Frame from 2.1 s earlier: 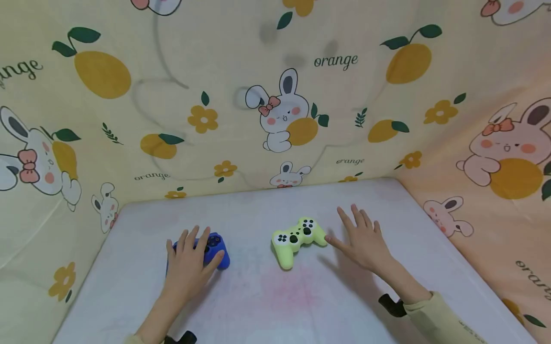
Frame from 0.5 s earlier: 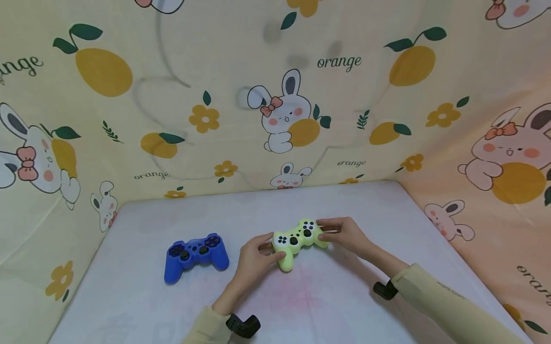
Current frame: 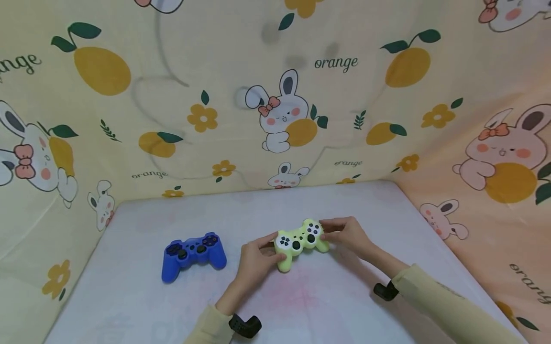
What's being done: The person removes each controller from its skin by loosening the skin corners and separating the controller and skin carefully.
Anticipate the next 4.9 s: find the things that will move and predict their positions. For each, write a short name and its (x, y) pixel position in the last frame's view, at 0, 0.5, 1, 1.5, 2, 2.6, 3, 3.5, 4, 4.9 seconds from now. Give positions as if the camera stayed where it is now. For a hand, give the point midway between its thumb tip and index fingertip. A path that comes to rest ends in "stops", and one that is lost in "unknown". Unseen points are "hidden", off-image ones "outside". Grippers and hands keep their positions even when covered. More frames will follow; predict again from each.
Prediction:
white game controller: (300, 238) (310, 248) (315, 255) (318, 262) (319, 265) (319, 265) (317, 267) stops
light green silicone controller skin: (302, 244) (310, 255) (316, 263) (320, 270) (320, 273) stops
left hand: (287, 244) (294, 255) (315, 257) (319, 266) (320, 267) (320, 267) (320, 269) (319, 271) stops
right hand: (324, 229) (337, 241) (341, 248) (343, 248) (333, 259) (334, 263) stops

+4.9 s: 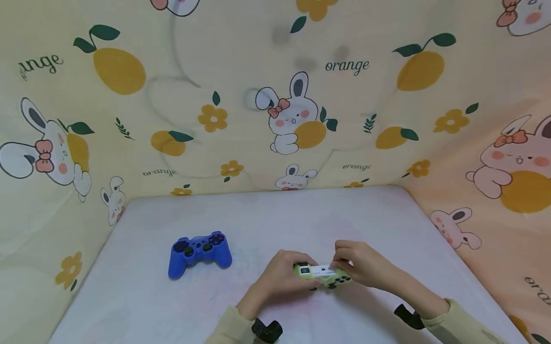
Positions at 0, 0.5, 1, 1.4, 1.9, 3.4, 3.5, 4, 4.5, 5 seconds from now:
left hand: (323, 276) (324, 276) (324, 274) (323, 273) (323, 274) (324, 271) (323, 272) (323, 273) (321, 266) (318, 264)
right hand: (336, 267) (337, 269) (338, 266) (349, 256) (364, 256) (349, 259) (346, 260) (335, 261) stops

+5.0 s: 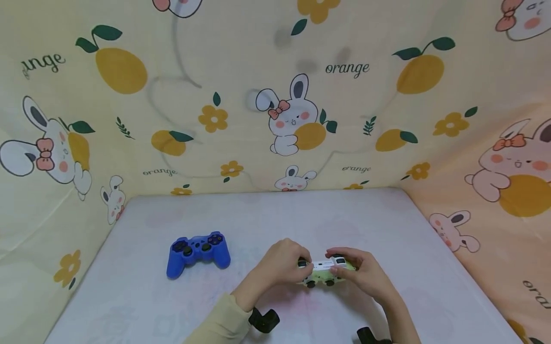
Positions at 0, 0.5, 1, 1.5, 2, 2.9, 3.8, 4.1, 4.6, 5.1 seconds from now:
left hand: (316, 266) (318, 262) (310, 256) (300, 261) (311, 265) (299, 266) (307, 273) (302, 268) (298, 267) (306, 265)

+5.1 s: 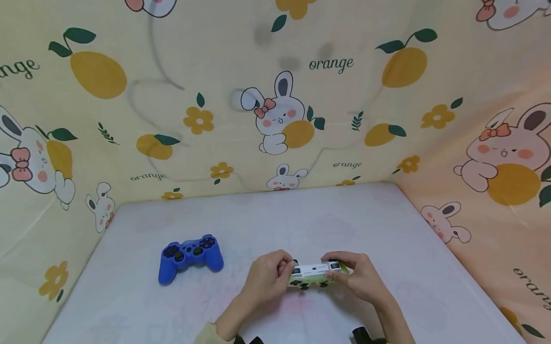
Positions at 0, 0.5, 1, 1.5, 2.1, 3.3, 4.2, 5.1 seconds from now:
white game controller: (315, 270) (314, 270) (314, 268) (313, 266) (312, 264) (307, 253) (304, 242) (304, 242)
light green silicone controller skin: (315, 279) (313, 279) (313, 276) (313, 275) (312, 272) (308, 260) (305, 249) (305, 248)
left hand: (297, 264) (289, 264) (286, 269) (298, 264) (299, 261) (292, 249) (288, 238) (288, 243)
right hand: (327, 268) (328, 266) (327, 264) (326, 261) (327, 257) (332, 247) (327, 243) (331, 246)

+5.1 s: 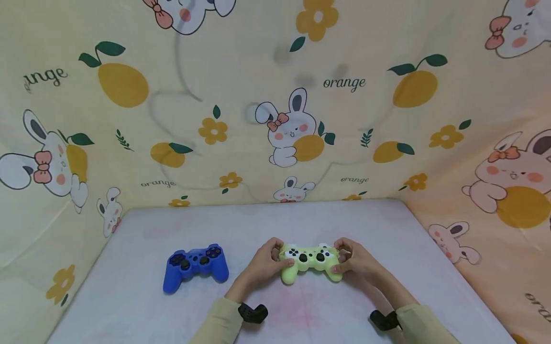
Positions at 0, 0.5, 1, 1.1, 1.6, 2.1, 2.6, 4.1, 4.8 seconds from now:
left hand: (295, 255) (294, 258) (297, 255) (298, 255) (298, 261) (296, 263) (296, 260) (300, 252) (308, 256)
right hand: (338, 260) (338, 262) (336, 261) (335, 262) (337, 261) (337, 262) (337, 261) (332, 249) (321, 252)

